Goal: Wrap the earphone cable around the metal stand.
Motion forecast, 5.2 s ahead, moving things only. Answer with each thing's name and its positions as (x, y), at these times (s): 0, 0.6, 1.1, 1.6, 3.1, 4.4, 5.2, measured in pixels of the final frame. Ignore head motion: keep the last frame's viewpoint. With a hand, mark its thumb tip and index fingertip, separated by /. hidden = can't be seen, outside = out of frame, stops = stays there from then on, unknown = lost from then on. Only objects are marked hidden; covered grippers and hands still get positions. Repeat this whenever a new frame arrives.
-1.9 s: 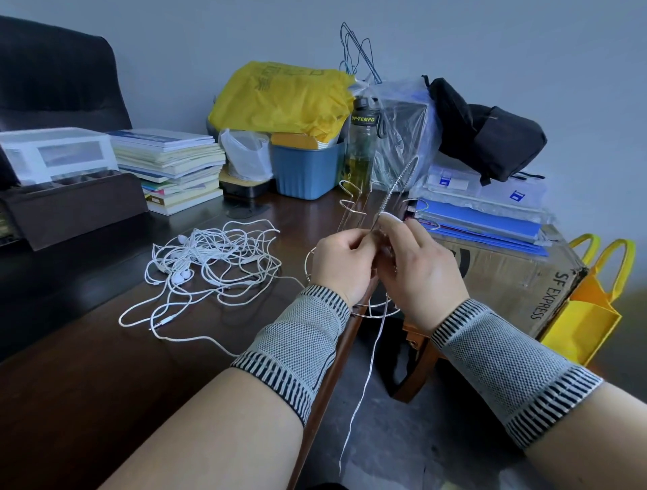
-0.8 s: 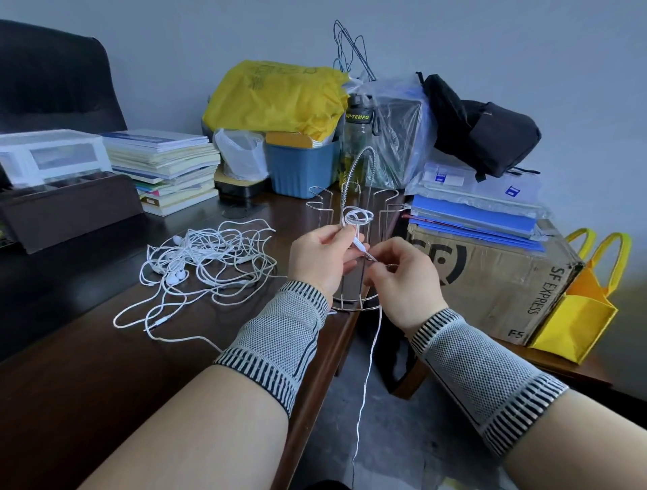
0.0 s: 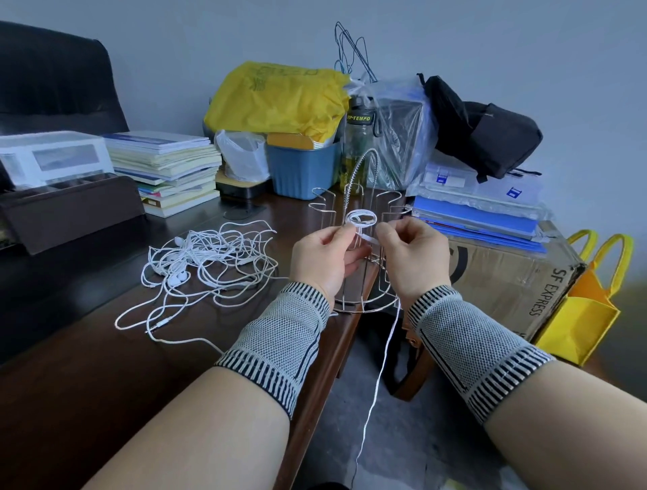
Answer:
left hand: (356, 224)/(364, 229) (359, 225)/(364, 231) (361, 226)/(364, 232) (363, 228)/(363, 233) (347, 234)/(358, 222) (349, 209)/(365, 219) (350, 216)/(362, 214)
right hand: (380, 222)/(379, 234) (399, 252)/(405, 264) (409, 204)/(415, 220) (353, 189)/(364, 196) (379, 239)/(378, 241) (379, 208)/(377, 224) (373, 210)/(375, 229)

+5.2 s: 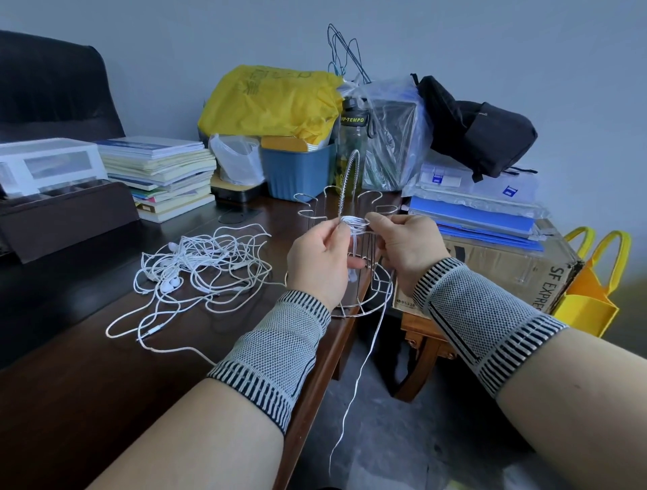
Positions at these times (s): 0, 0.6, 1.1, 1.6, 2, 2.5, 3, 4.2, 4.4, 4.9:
white earphone cable: (355, 225) (356, 232) (355, 233) (357, 232) (356, 235) (358, 234) (357, 234) (366, 236) (366, 235) (351, 279)
left hand: (342, 219)/(354, 216) (340, 220)/(354, 225) (340, 222)/(352, 220) (341, 222)/(356, 215) (340, 220)/(349, 226) (341, 239)/(360, 237) (347, 234)/(356, 240) (358, 234)/(363, 243) (358, 232)/(364, 242) (340, 235)/(344, 240)
right hand: (365, 212)/(367, 231) (366, 218)/(367, 236) (365, 220)/(368, 238) (370, 220)/(373, 237) (367, 225)/(368, 240) (376, 246)/(379, 254) (422, 235)/(433, 242) (352, 204)/(363, 206) (352, 212)/(351, 220) (345, 248)/(346, 249)

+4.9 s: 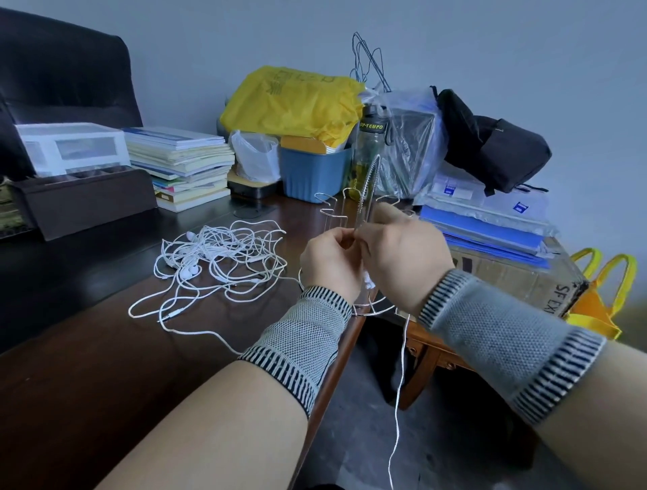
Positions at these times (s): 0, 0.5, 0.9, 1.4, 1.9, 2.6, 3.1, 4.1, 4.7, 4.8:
white earphone cable: (368, 279) (364, 232) (372, 231) (360, 232) stops
metal wire stand: (365, 236) (359, 240) (367, 237) (354, 237) stops
left hand: (359, 236)/(363, 240) (340, 241)/(350, 231) (338, 221)/(343, 228) (373, 281)/(377, 288) (345, 203)/(349, 222) (328, 215)/(323, 246) (334, 242)/(323, 263) (341, 244)/(336, 251) (348, 203)/(344, 226) (346, 203)/(333, 235)
right hand: (365, 248)/(366, 249) (385, 247)/(384, 246) (389, 256)/(379, 243) (372, 256)/(367, 246) (366, 231)/(365, 249) (364, 216)/(364, 239) (364, 220)/(362, 244) (353, 252)/(350, 246) (366, 233)/(365, 241) (368, 230)/(364, 240)

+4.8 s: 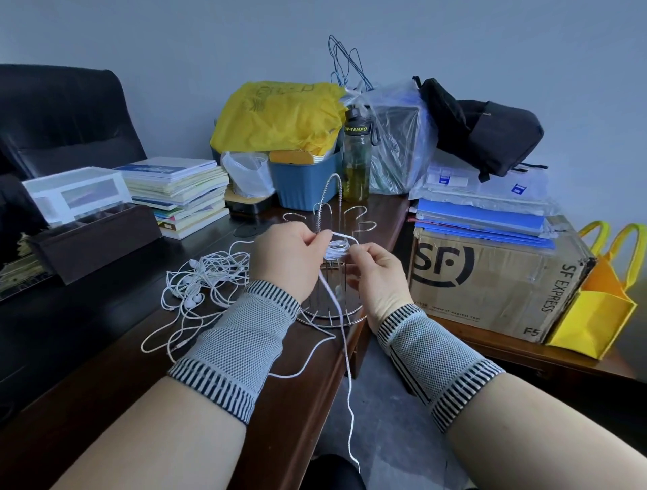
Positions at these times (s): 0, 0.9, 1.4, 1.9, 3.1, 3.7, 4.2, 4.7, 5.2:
left hand: (324, 225)/(316, 256) (318, 253)/(314, 289) (332, 282)/(333, 284) (316, 275)/(310, 290) (325, 245)/(319, 277) (336, 283)/(339, 286) (327, 265)/(330, 273) (322, 229)/(320, 260) (324, 267)/(317, 297)
right hand: (350, 246)/(346, 258) (353, 240)/(353, 259) (349, 273)/(338, 258) (343, 266)/(341, 263) (361, 240)/(353, 262) (355, 281)/(333, 259) (351, 254)/(349, 260) (361, 235)/(357, 255) (360, 234)/(363, 254)

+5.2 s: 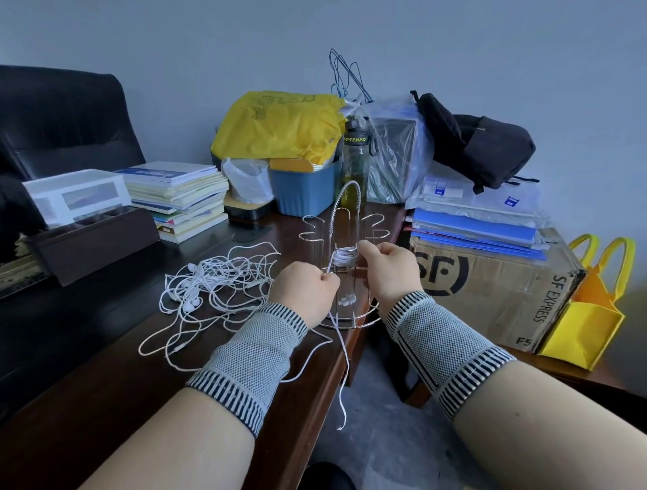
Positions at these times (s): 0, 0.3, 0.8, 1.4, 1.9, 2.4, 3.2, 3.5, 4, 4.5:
left hand: (323, 273)/(316, 303) (339, 281)/(328, 296) (341, 263)/(346, 274) (330, 233)/(326, 262) (325, 254)/(325, 281) (342, 285)/(338, 291) (334, 243)/(332, 260) (323, 229)/(315, 259) (322, 232)/(320, 262) (325, 266)/(319, 291)
right hand: (358, 242)/(361, 261) (365, 278)/(350, 268) (353, 259)/(353, 262) (358, 242)/(355, 260) (354, 242)/(358, 259) (355, 281)/(332, 266) (360, 248)/(356, 259) (359, 244)/(357, 257) (359, 242)/(356, 257) (353, 245)/(355, 257)

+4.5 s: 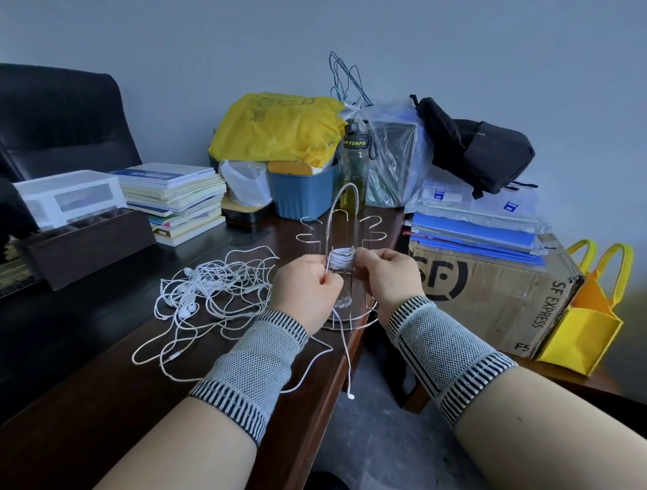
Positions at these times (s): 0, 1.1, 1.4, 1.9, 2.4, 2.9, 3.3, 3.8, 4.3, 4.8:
left hand: (326, 272)/(320, 299) (329, 254)/(331, 270) (325, 242)/(319, 276) (324, 258)/(316, 288) (332, 285)/(336, 279) (326, 263)/(331, 269) (325, 262)/(328, 278) (341, 248)/(342, 270) (327, 240)/(329, 266) (318, 258)/(322, 284)
right hand: (354, 251)/(356, 263) (357, 254)/(355, 261) (356, 244)/(354, 260) (353, 242)/(357, 261) (353, 278)/(344, 267) (337, 273)/(337, 267) (351, 262)/(351, 265) (351, 257)/(351, 263) (358, 246)/(353, 261) (353, 235)/(353, 257)

